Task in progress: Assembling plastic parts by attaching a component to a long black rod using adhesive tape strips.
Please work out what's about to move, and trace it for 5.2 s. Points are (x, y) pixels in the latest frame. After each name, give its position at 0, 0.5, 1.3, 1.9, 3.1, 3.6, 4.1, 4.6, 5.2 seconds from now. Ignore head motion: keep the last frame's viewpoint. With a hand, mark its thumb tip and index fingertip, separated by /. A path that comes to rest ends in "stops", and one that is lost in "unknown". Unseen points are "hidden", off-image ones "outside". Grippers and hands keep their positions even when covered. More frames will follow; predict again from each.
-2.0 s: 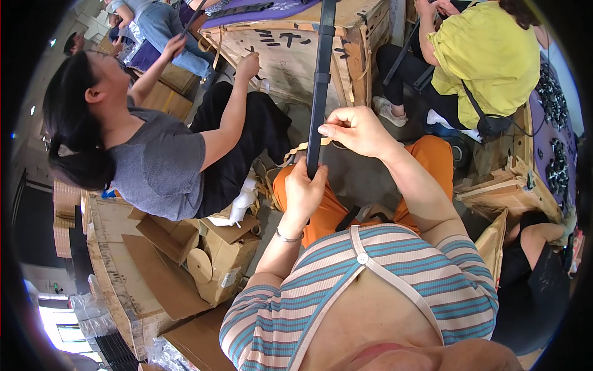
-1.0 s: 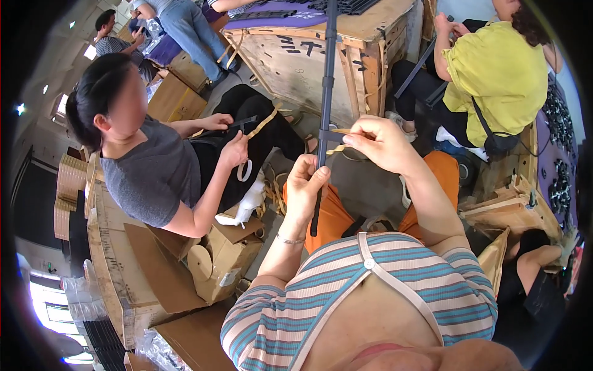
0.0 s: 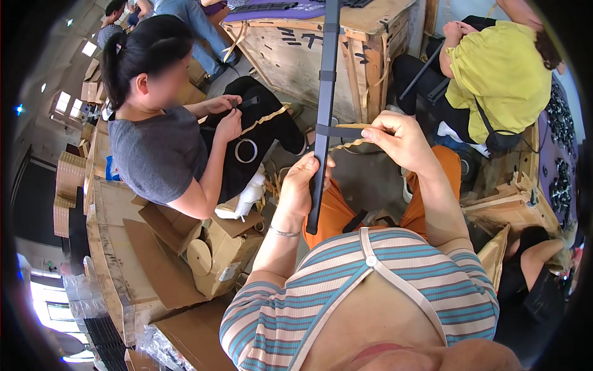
long black plastic rod: (327, 88) (309, 85) (309, 90) (303, 95) (324, 92) (326, 81) (348, 70) (340, 65) (334, 88)
black adhesive tape strip with tan backing: (350, 133) (358, 139) (359, 136) (354, 136) (337, 138) (339, 109) (360, 104) (350, 156) (351, 172)
left hand: (313, 157)/(329, 161) (305, 154)/(321, 157) (306, 149)/(319, 156) (291, 154)/(311, 168) (304, 154)/(330, 171) (307, 142)/(329, 165) (316, 135)/(352, 150) (344, 149)/(342, 148) (342, 158)/(343, 161)
right hand: (364, 135)/(373, 141) (379, 146)/(387, 149) (384, 141)/(395, 146) (379, 132)/(387, 137) (334, 139)/(333, 142) (348, 109)/(326, 111) (348, 108)/(337, 106) (347, 185)/(347, 177) (344, 187)/(350, 185)

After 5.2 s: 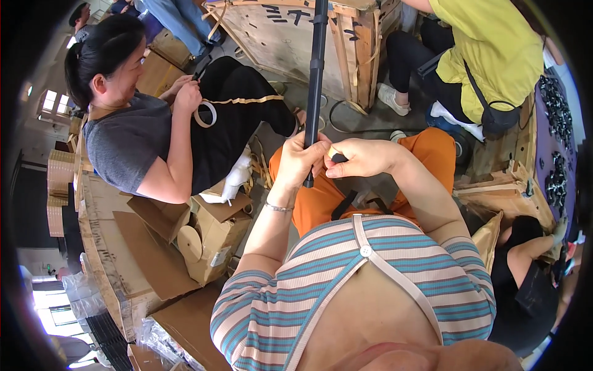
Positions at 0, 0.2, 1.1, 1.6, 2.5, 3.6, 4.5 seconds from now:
long black plastic rod: (317, 65) (303, 64) (316, 62) (318, 63) (344, 38) (297, 31) (321, 40)
black adhesive tape strip with tan backing: (335, 156) (329, 146) (325, 125) (327, 128) (331, 120) (330, 135) (327, 141)
left hand: (326, 141)/(328, 144) (320, 137)/(319, 142) (312, 133)/(323, 140) (312, 134)/(323, 142) (319, 130)/(308, 133) (299, 155)/(285, 195) (327, 162)/(287, 205)
right hand: (328, 173)/(335, 170) (336, 150)/(341, 155) (327, 123)/(335, 129) (320, 123)/(329, 128) (332, 113)/(343, 119) (349, 137)/(358, 137) (327, 143)/(308, 127)

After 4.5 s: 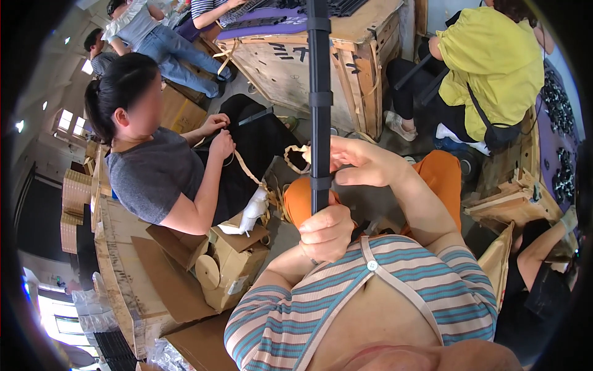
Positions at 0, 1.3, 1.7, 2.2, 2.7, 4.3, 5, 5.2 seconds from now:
long black plastic rod: (320, 83) (339, 78) (365, 94) (345, 77) (302, 38) hidden hidden hidden
long black plastic rod: hidden hidden hidden hidden hidden hidden (337, 19) (351, 30)
black adhesive tape strip with tan backing: (332, 173) (344, 165) (358, 193) (357, 140) (361, 142) (353, 144) stops
left hand: (332, 191)/(299, 230) (323, 159)/(330, 176) (330, 174)/(346, 193) (325, 151)/(346, 178) (320, 81)/(322, 86) (320, 3)/(316, 2) (328, 34)/(333, 44) (332, 32)/(339, 44)
right hand: (332, 174)/(315, 161) (339, 159)/(335, 156) (338, 162)/(336, 164) (345, 148)/(339, 139) (365, 140)/(359, 143) (359, 148)/(356, 149) stops

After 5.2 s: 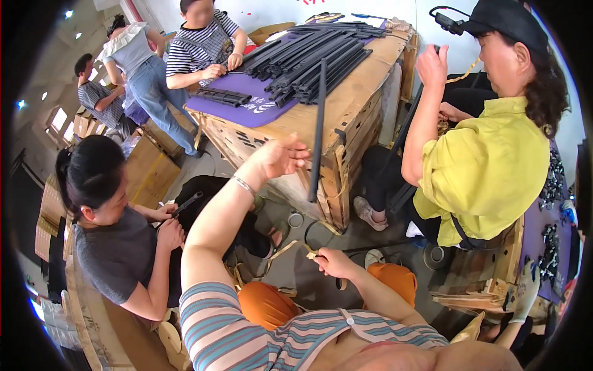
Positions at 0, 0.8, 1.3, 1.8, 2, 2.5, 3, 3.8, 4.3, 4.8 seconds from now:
long black plastic rod: (320, 128) (361, 100) (275, 143) (267, 298) (271, 302) (266, 315) (273, 319) (283, 325) (274, 311) (243, 324)
black adhesive tape strip with tan backing: (313, 255) (324, 254) (324, 245) (312, 269) (309, 297) (294, 317) (283, 319) (300, 306) (282, 296) (249, 318)
left hand: (296, 131)/(304, 146) (355, 116)/(348, 110) (273, 192)/(267, 187) (265, 306)/(278, 308) (272, 312)/(283, 314) (265, 330)/(274, 332) unknown
right hand: (315, 259)/(318, 262) (326, 254)/(331, 255) (327, 250)/(329, 253) (323, 277)/(332, 285) (321, 301)/(333, 310) (302, 319)/(319, 325) (284, 319)/(291, 317) (294, 299)/(309, 302) (275, 288)/(291, 293) (264, 324)/(272, 324)

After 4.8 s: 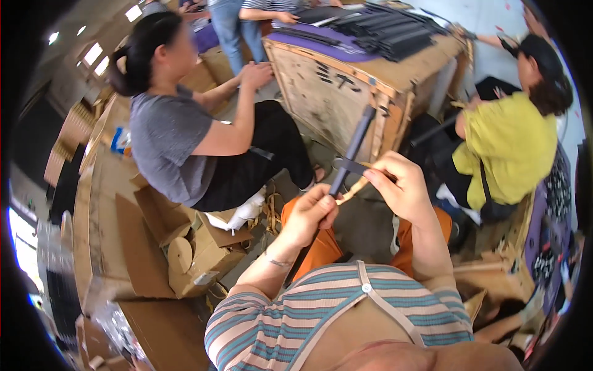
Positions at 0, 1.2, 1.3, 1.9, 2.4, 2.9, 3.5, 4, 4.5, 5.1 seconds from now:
long black plastic rod: (337, 184) (336, 189) (333, 184) (336, 189) (343, 187) (340, 187) (344, 184) (361, 187) (344, 177) (345, 167)
black adhesive tape strip with tan backing: (356, 168) (369, 171) (366, 170) (370, 174) (364, 173) (353, 170) (367, 158) (394, 153) (351, 217) (356, 199)
left hand: (333, 196)/(341, 198) (330, 185)/(344, 198) (330, 186)/(343, 195) (327, 184)/(347, 204) (336, 183)/(354, 201) (329, 181)/(345, 207) (333, 180)/(336, 207) (339, 214)/(344, 230) (349, 201)/(350, 206) (349, 197)/(348, 201)
right hand: (370, 173)/(375, 177) (382, 178)/(390, 183) (381, 180)/(390, 186) (385, 180)/(396, 187) (369, 171)/(367, 165) (356, 170)/(351, 171) (357, 162)/(347, 155) (387, 156)/(377, 152) (347, 225)/(342, 222) (366, 204)/(357, 201)

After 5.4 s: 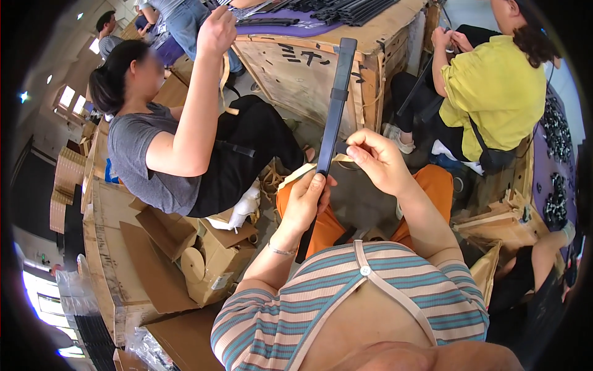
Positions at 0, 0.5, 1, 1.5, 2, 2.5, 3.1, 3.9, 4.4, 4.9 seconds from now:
long black plastic rod: (327, 148) (326, 148) (326, 149) (324, 148) (315, 148) (320, 148) (317, 154) (308, 157) (316, 157) (324, 163)
black adhesive tape strip with tan backing: (342, 150) (339, 150) (340, 151) (337, 150) (329, 152) (333, 155) (334, 161) (338, 162) (329, 157) (309, 164)
left hand: (320, 174)/(332, 183) (319, 174)/(330, 187) (319, 176)/(330, 188) (318, 174)/(327, 190) (314, 178)/(320, 180) (313, 178)/(332, 184) (305, 171)/(318, 189) (292, 166)/(315, 203) (301, 164)/(329, 186) (311, 184)/(322, 210)
right hand: (349, 152)/(350, 155) (339, 151)/(349, 154) (335, 151)/(343, 155) (332, 152)/(339, 155) (338, 153)/(346, 157) (334, 153)/(342, 156) (347, 161)/(356, 164) (355, 164)/(364, 166) (329, 165)/(332, 164) (328, 169)/(326, 175)

